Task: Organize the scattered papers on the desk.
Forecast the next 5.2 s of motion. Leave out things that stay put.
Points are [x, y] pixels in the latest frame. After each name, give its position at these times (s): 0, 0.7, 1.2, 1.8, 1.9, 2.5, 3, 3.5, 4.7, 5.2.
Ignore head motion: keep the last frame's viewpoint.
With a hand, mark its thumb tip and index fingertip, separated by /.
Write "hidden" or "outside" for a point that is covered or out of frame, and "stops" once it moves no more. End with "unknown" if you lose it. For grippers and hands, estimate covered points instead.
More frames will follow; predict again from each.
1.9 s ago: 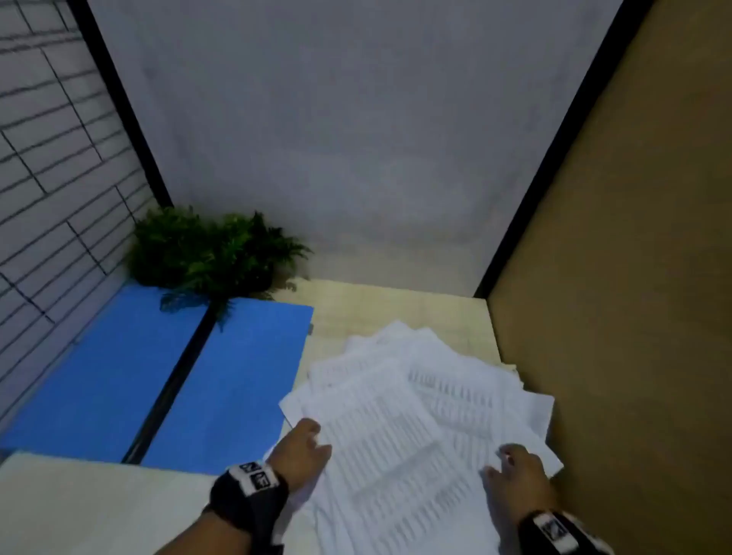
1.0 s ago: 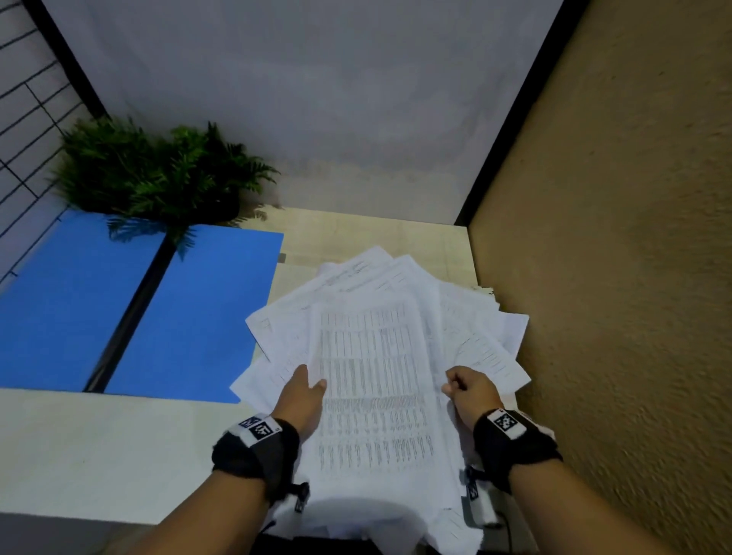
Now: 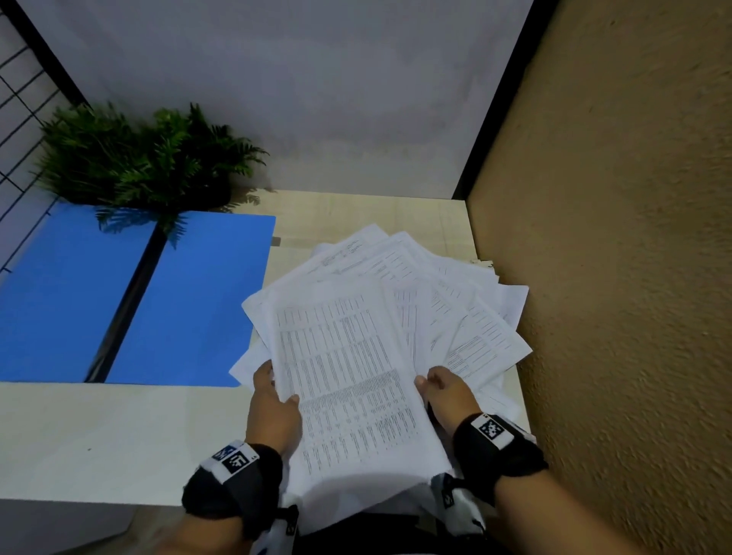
stack of white printed papers: [352, 395] [355, 388] [403, 362] [403, 351] [400, 354] [411, 365] [368, 393] [358, 387] [353, 378] [356, 391]
left hand: [293, 396]/[282, 366] [295, 371]/[303, 370] [312, 301]/[304, 284] [330, 329]/[322, 343] [332, 348]/[332, 355] [298, 362]/[291, 357] [299, 357]/[299, 370] [312, 375]/[301, 370] [293, 370]/[295, 370] [299, 363]/[300, 316]
right hand: [417, 379]/[425, 393] [416, 331]/[406, 346] [450, 351]/[457, 348] [451, 351]/[471, 349] [444, 350]/[464, 343] [478, 365]/[490, 356] [412, 366]/[414, 348] [440, 338]/[466, 351] [578, 280]/[571, 283] [539, 247]/[532, 234]

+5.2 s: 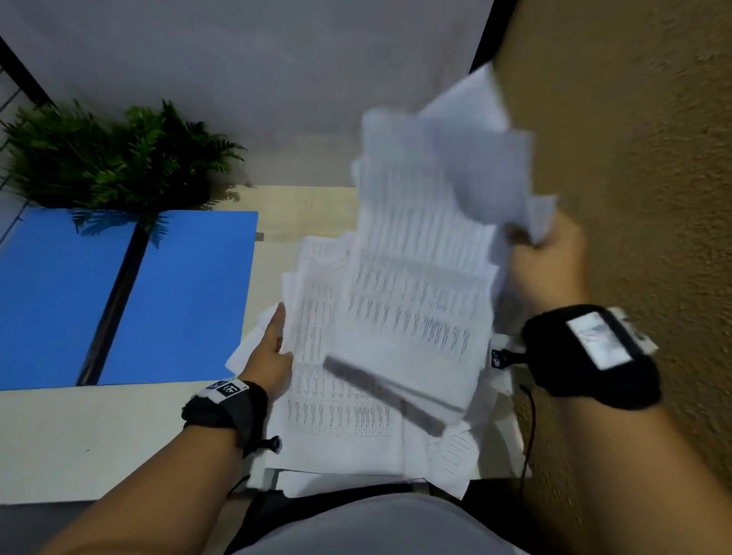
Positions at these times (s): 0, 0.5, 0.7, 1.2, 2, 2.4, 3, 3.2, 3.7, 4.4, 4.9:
stack of white printed papers: [349, 372] [348, 366] [344, 362] [338, 361] [388, 356] [421, 348] [407, 339] [396, 346] [384, 355] [361, 366] [347, 362]
left hand: [292, 352]/[290, 307] [287, 366]/[286, 351] [281, 365]/[264, 334] [289, 368]/[281, 352] [345, 336]/[349, 345] [340, 268]/[322, 243] [302, 325]/[293, 313] [307, 401]/[313, 393] [295, 365]/[288, 375] [306, 325]/[287, 337] [295, 360]/[288, 351]
right hand: [510, 228]/[503, 216] [411, 352]/[414, 332] [438, 359]/[430, 352] [425, 337]/[442, 327] [418, 363]/[435, 349] [459, 353]/[464, 344] [453, 349]/[453, 346] [431, 337]/[440, 347] [421, 347]/[433, 327] [390, 347]/[400, 328] [463, 346]/[479, 356]

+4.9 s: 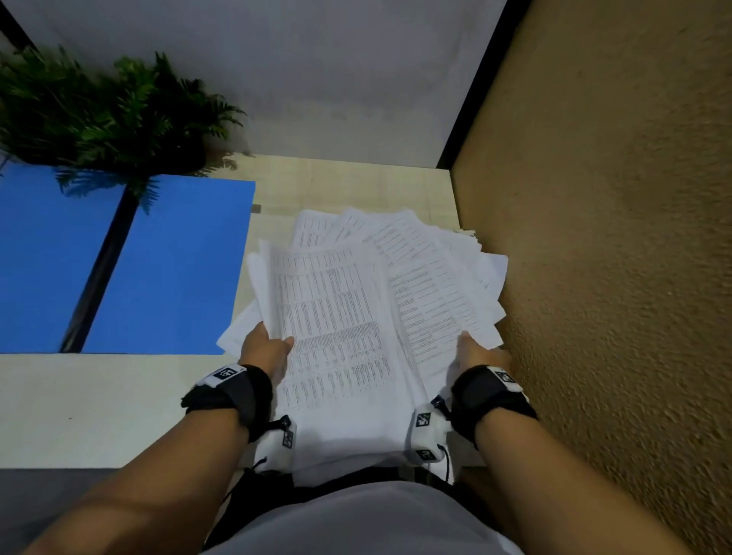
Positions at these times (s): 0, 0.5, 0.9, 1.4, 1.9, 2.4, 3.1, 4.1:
stack of white printed papers: [341, 343] [340, 351] [337, 353] [354, 347] [352, 363] [322, 356] [340, 326] [324, 356]
left hand: [287, 339]/[281, 329] [295, 350]/[289, 336] [295, 346]/[286, 329] [279, 307]/[277, 326] [309, 349]/[295, 329] [262, 349]/[255, 340] [291, 289]/[284, 288] [270, 342]/[260, 323]
right hand: [461, 334]/[476, 344] [433, 316]/[440, 319] [561, 219]/[550, 226] [425, 292]/[417, 274] [403, 321]/[396, 313] [400, 336]/[416, 325] [436, 345]/[433, 335] [542, 227]/[533, 224]

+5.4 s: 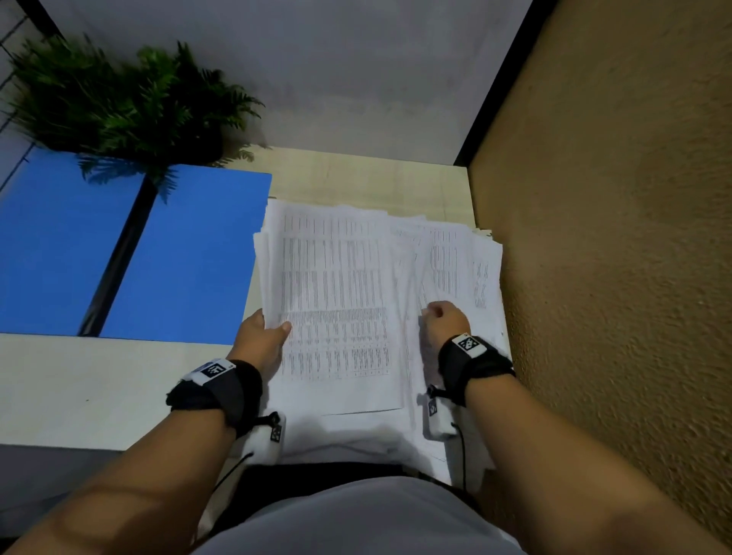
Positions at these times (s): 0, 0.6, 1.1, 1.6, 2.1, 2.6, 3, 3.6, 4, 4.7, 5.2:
stack of white printed papers: [341, 320] [339, 326] [326, 327] [331, 336] [354, 339] [359, 338] [351, 339] [347, 336] [344, 338] [348, 339] [348, 345]
left hand: [287, 323]/[285, 312] [299, 312]/[297, 295] [281, 313]/[273, 294] [278, 327]/[274, 306] [286, 309]/[273, 308] [296, 346]/[276, 321] [295, 307]/[276, 311] [291, 354]/[285, 326] [290, 351]/[279, 326] [290, 317]/[265, 323] [299, 344]/[287, 323]
right hand: [428, 310]/[429, 308] [399, 331]/[387, 321] [437, 329]/[444, 338] [458, 316]/[461, 319] [439, 287]/[442, 280] [450, 315]/[450, 310] [398, 346]/[404, 326] [427, 344]/[442, 331] [544, 252]/[549, 259] [422, 318]/[421, 301] [445, 315]/[480, 309]

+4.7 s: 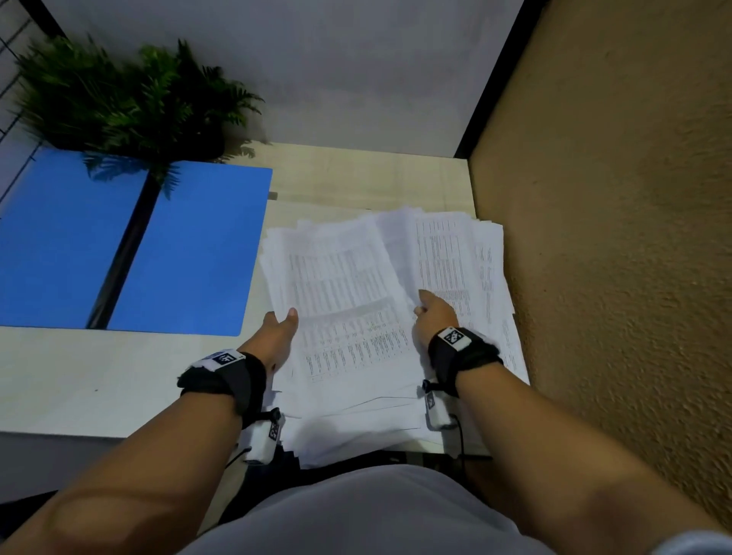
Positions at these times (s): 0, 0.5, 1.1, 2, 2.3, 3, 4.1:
left hand: [291, 308]/[267, 314] [301, 335]/[289, 315] [299, 337]/[283, 317] [302, 339]/[284, 314] [287, 331]/[282, 308] [295, 327]/[295, 305] [292, 333]/[291, 311]
right hand: [421, 308]/[421, 291] [445, 304]/[480, 299] [489, 295]/[485, 293] [430, 314]/[436, 303] [461, 338]/[509, 326] [442, 345]/[508, 341] [470, 310]/[480, 306]

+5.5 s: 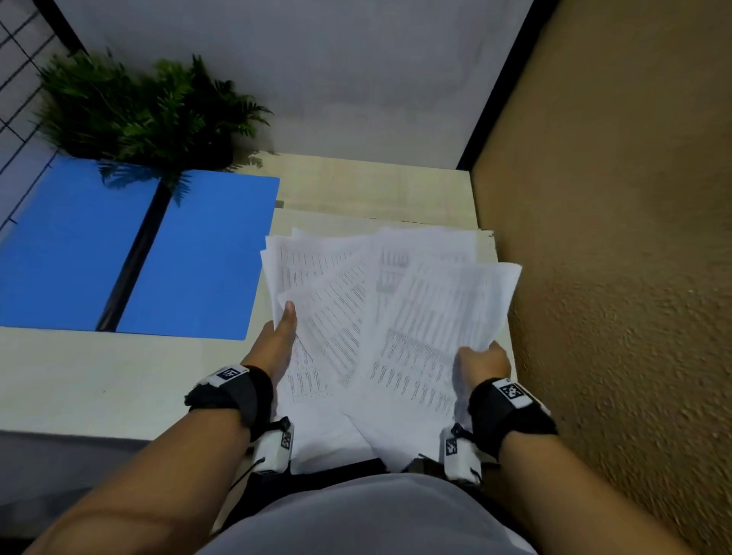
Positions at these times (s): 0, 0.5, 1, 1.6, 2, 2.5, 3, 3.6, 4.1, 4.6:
stack of white printed papers: [372, 341] [369, 347] [351, 348] [353, 342] [337, 330] [354, 338] [379, 336] [358, 337] [372, 338] [365, 348]
left hand: [295, 302]/[279, 316] [305, 323]/[300, 323] [320, 337]/[288, 325] [296, 344]/[291, 328] [282, 347]/[278, 326] [288, 345]/[285, 324] [319, 314]/[311, 300] [297, 332]/[288, 318] [303, 330]/[293, 333] [286, 303]/[289, 309]
right hand: [466, 352]/[471, 343] [429, 335]/[439, 326] [372, 334]/[398, 319] [427, 345]/[431, 311] [463, 310]/[464, 299] [457, 342]/[458, 327] [453, 349]/[457, 339] [541, 293]/[539, 288] [451, 312]/[458, 297] [451, 326]/[448, 334]

